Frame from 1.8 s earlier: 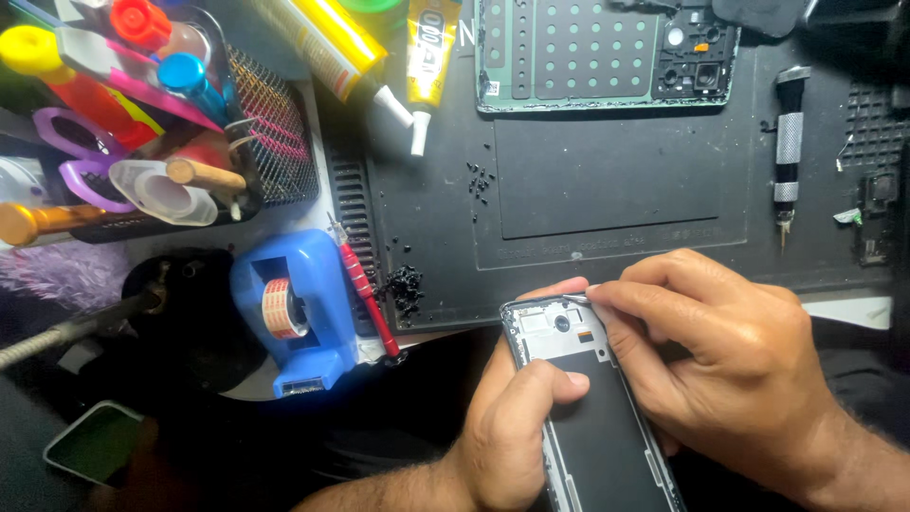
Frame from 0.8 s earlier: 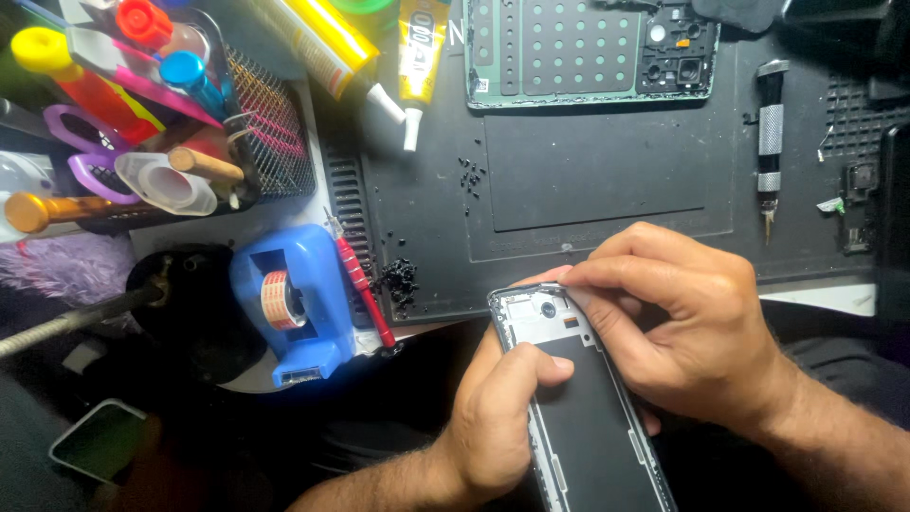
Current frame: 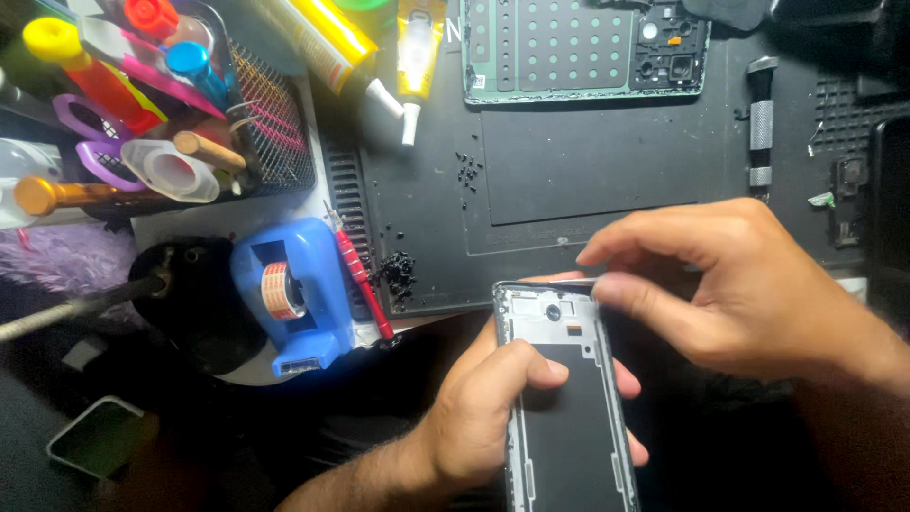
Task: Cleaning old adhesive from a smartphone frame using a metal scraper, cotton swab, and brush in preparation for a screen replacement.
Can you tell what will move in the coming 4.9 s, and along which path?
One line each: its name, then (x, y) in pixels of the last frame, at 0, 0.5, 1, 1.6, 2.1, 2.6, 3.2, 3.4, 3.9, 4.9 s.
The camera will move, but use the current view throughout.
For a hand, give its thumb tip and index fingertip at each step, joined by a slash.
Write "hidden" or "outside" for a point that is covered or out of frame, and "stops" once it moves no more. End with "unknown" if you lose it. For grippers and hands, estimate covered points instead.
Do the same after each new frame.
thin metal scraper: (647, 276) (654, 280) (662, 281) (666, 273) (656, 279) (661, 275) (648, 278) (649, 280) (656, 283) (661, 262)
left hand: (555, 373)/(582, 286) (549, 375)/(588, 283) (547, 365)/(575, 291) (551, 370)/(587, 293) (554, 372)/(589, 302) (551, 370)/(586, 303) (548, 369)/(590, 301) (550, 372)/(626, 387) (554, 373)/(612, 366) (556, 369)/(595, 301)
right hand: (600, 288)/(589, 269) (594, 282)/(599, 288) (603, 305)/(607, 284) (604, 276)/(605, 286) (607, 293)/(597, 279) (594, 301)/(610, 288) (583, 295)/(597, 290) (589, 279)/(602, 286) (601, 299)/(611, 292) (600, 275)/(608, 279)

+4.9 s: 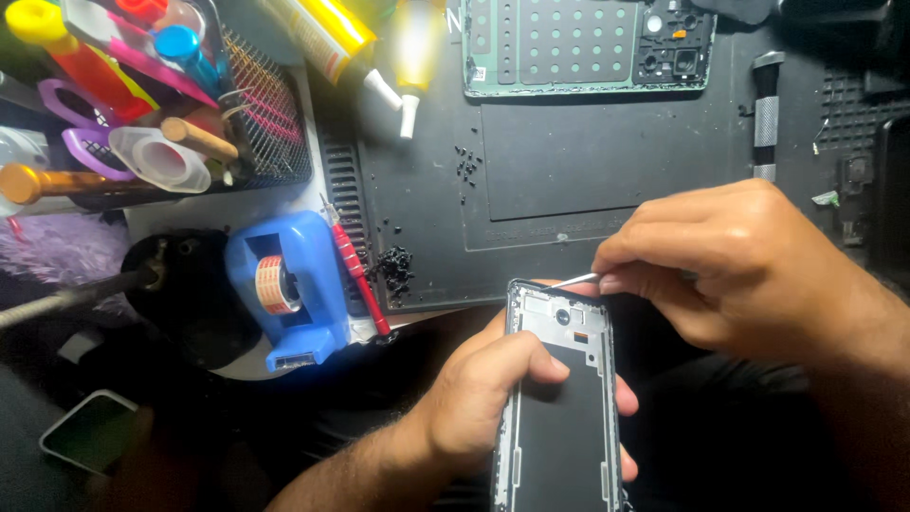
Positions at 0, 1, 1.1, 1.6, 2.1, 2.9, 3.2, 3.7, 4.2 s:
silver and black smartphone frame: (559, 402) (558, 405) (558, 406) (558, 407) (560, 410) (568, 417) stops
thin metal scraper: (665, 262) (660, 264) (657, 265) (649, 263) (658, 256) (666, 261) (673, 262) (659, 286) (662, 285)
left hand: (557, 370)/(597, 300) (557, 372)/(596, 323) (559, 372)/(610, 384) (558, 373)/(589, 338) (561, 384)/(598, 296) (570, 396)/(617, 309) (571, 399)/(609, 320) (574, 395)/(602, 340) (575, 398)/(608, 338)
right hand: (603, 274)/(612, 279) (584, 286)/(595, 284) (580, 284)/(587, 284) (580, 289)/(609, 277) (595, 269)/(602, 276) (605, 284)/(599, 270) (609, 263)/(623, 294) (592, 318)/(593, 275) (590, 299)/(618, 300)

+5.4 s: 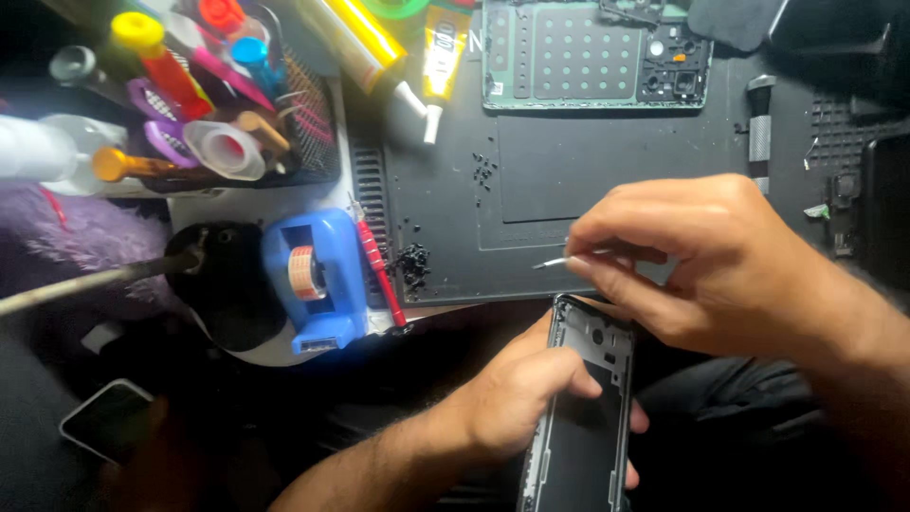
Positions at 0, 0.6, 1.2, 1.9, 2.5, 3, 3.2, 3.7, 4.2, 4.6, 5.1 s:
thin metal scraper: (640, 247) (540, 200) (497, 217) (459, 217) (561, 248) (662, 279) (654, 286) (638, 291) (644, 282) (647, 284) (635, 284)
left hand: (585, 387)/(614, 339) (585, 381)/(627, 370) (587, 378)/(623, 365) (583, 381)/(614, 317) (577, 372)/(610, 311) (578, 378)/(613, 317) (584, 386)/(614, 320) (574, 384)/(597, 311) (579, 387)/(610, 304) (581, 381)/(597, 258) (573, 388)/(591, 265)
right hand: (576, 262)/(585, 262) (461, 230)/(462, 254) (460, 251)/(436, 278) (428, 254)/(413, 252) (413, 241)/(365, 212) (599, 287)/(596, 284) (583, 284)/(580, 284) (568, 290)/(558, 284) (579, 280)/(576, 282) (583, 276)/(585, 293) (569, 288)/(565, 290)

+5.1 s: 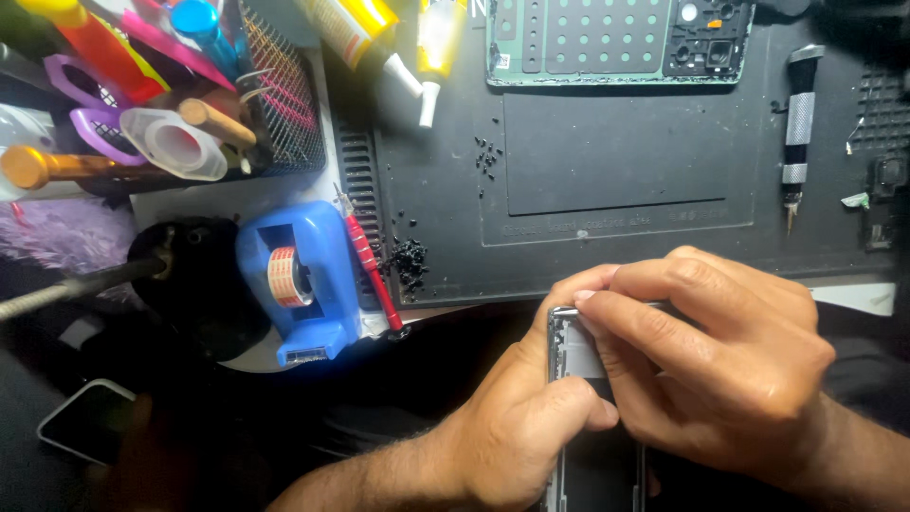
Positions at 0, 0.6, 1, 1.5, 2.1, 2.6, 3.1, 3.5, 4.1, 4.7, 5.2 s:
silver and black smartphone frame: (597, 430) (599, 435) (597, 431) (601, 445) (601, 447) (601, 444) (591, 437) (597, 443) (592, 442) (596, 452) (596, 452)
thin metal scraper: (675, 304) (684, 303) (692, 316) (724, 285) (697, 279) (704, 287) (714, 307) (700, 291) (719, 304) (712, 297) (708, 298)
left hand: (596, 411)/(613, 269) (604, 436)/(643, 270) (596, 424)/(632, 258) (607, 441)/(651, 307) (611, 452)/(648, 376) (609, 450)/(661, 340) (603, 440)/(659, 308) (606, 445)/(653, 367) (604, 448)/(658, 294) (608, 463)/(673, 388) (607, 467)/(681, 323)
right hand: (596, 306)/(591, 306) (616, 310)/(598, 321) (623, 324)/(607, 313) (644, 336)/(607, 320) (638, 326)/(605, 321) (624, 322)/(610, 311) (638, 352)/(598, 318) (642, 338)/(604, 324) (623, 341)/(604, 318) (644, 364)/(601, 327) (648, 374)/(599, 327)

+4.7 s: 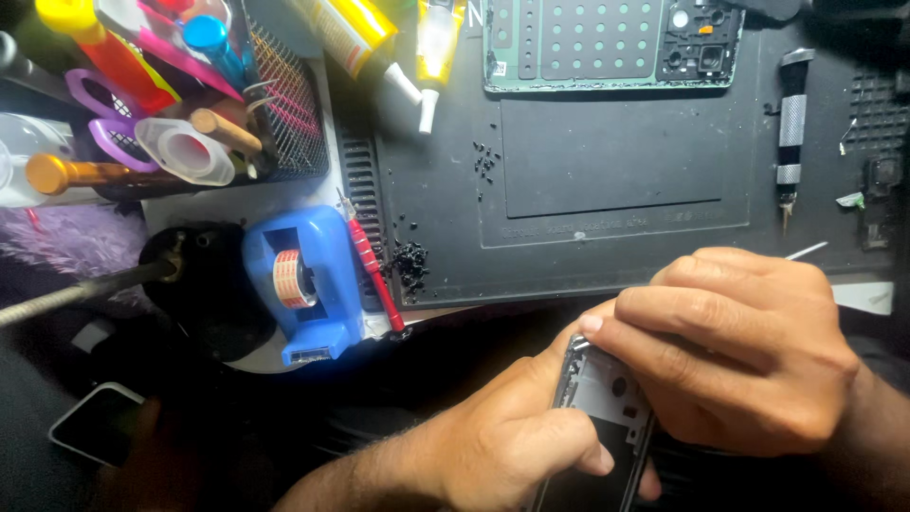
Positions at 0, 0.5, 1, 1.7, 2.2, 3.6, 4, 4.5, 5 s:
silver and black smartphone frame: (590, 448) (590, 448) (588, 446) (593, 471) (567, 472) (577, 444) (572, 435) (584, 435) (593, 440)
thin metal scraper: (700, 294) (696, 295) (698, 303) (683, 326) (658, 313) (574, 200) (514, 199) (689, 302) (704, 318)
left hand: (601, 459)/(666, 385) (599, 462)/(674, 321) (593, 461)/(668, 292) (607, 476)/(643, 454) (591, 447)/(619, 405) (588, 441)/(665, 325) (584, 440)/(639, 412) (588, 442)/(629, 299) (606, 365)/(651, 398)
right hand: (634, 360)/(593, 325) (637, 370)/(592, 325) (644, 386)/(603, 338) (647, 369)/(615, 365) (617, 377)/(595, 342) (500, 226)/(493, 227) (410, 254)/(426, 263) (645, 323)/(595, 307) (604, 340)/(608, 326)

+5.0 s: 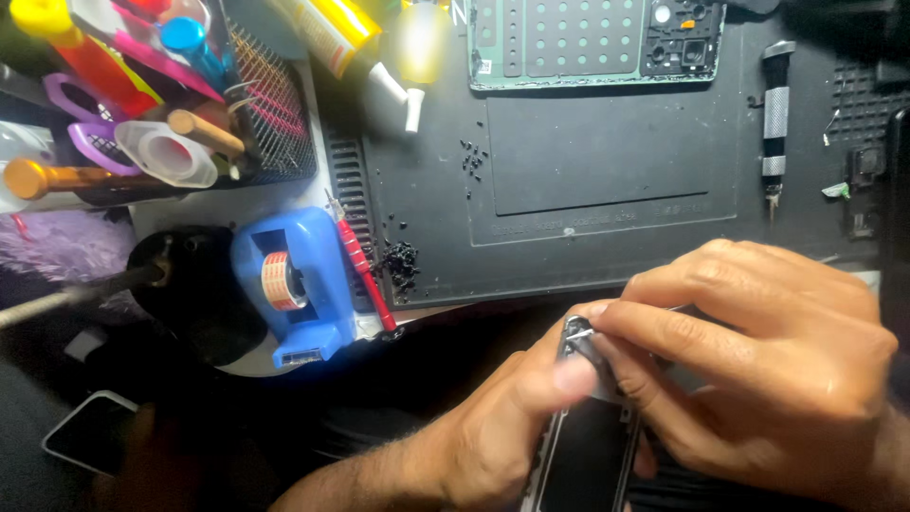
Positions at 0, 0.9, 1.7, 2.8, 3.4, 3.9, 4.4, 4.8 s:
thin metal scraper: (690, 307) (731, 291) (742, 294) (726, 314) (734, 325) (747, 322) (751, 328) (752, 319)
left hand: (595, 357)/(643, 390) (566, 315)/(672, 293) (572, 325)/(661, 445) (564, 322)/(668, 294) (573, 326)/(676, 302) (563, 321)/(669, 290) (561, 322)/(669, 288) (559, 314)/(671, 284)
right hand: (593, 332)/(596, 318) (619, 319)/(621, 309) (627, 339)/(617, 324) (644, 340)/(618, 320) (642, 476)/(601, 357) (649, 331)/(619, 321) (635, 342)/(613, 333) (636, 345)/(614, 323)

